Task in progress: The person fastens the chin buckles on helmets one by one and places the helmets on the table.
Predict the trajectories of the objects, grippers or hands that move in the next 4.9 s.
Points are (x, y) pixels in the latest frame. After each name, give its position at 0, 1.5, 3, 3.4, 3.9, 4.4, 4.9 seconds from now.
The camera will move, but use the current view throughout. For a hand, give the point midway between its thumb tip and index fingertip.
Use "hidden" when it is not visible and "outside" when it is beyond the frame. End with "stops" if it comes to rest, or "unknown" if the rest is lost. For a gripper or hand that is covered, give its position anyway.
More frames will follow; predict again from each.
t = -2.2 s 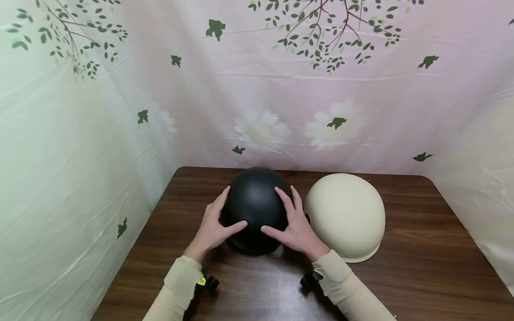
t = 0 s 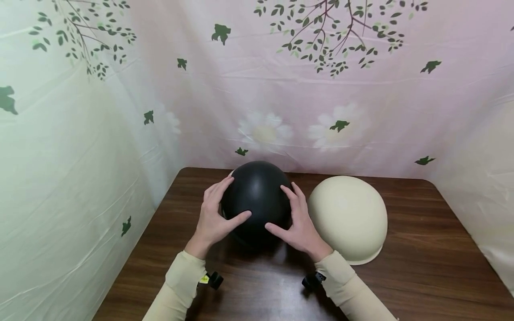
left hand: (244, 197) (246, 204) (221, 196) (225, 192) (227, 189) (234, 191) (243, 196)
right hand: (279, 207) (279, 204) (287, 205) (289, 206) (291, 204) stops

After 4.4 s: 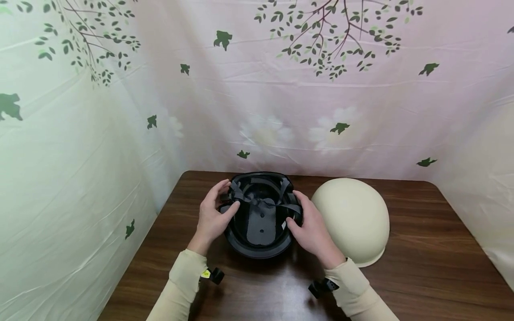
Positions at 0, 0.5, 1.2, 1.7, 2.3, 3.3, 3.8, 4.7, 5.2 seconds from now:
left hand: (236, 193) (245, 197) (243, 196) (237, 199) (241, 203) (236, 205) (232, 205) (232, 205) (237, 202)
right hand: (295, 205) (297, 204) (296, 199) (294, 196) (287, 191) (256, 201) (243, 202) (245, 200) (257, 193)

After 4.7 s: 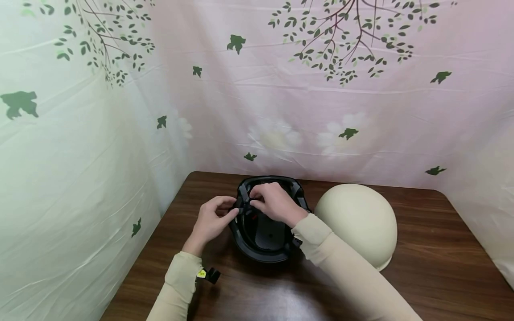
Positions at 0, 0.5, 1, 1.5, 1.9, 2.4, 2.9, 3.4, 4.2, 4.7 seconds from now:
left hand: (239, 207) (244, 204) (253, 203) (261, 210) (259, 215) (258, 214) (263, 211) (264, 205) (262, 198) (263, 200)
right hand: (253, 202) (264, 196) (279, 195) (290, 197) (297, 197) (303, 198) (304, 199) (305, 199) (299, 196) (297, 197)

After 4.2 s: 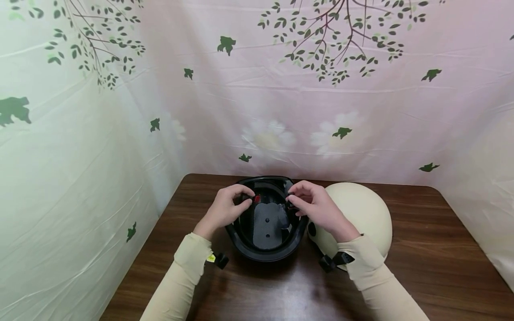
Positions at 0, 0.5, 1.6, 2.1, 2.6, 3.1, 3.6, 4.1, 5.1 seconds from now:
right hand: (293, 198) (290, 198) (281, 200) (281, 199) (281, 199) (283, 200) (281, 199) (277, 200) (273, 200)

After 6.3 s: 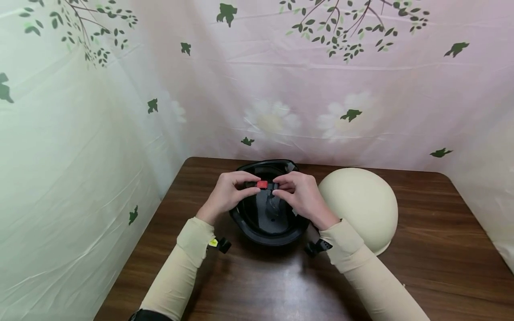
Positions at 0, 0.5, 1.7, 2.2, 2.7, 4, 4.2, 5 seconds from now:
left hand: (263, 186) (265, 189) (261, 188) (255, 189) (246, 195) (241, 203) (241, 205) (247, 212)
right hand: (277, 188) (273, 189) (278, 188) (289, 184) (299, 188) (304, 198) stops

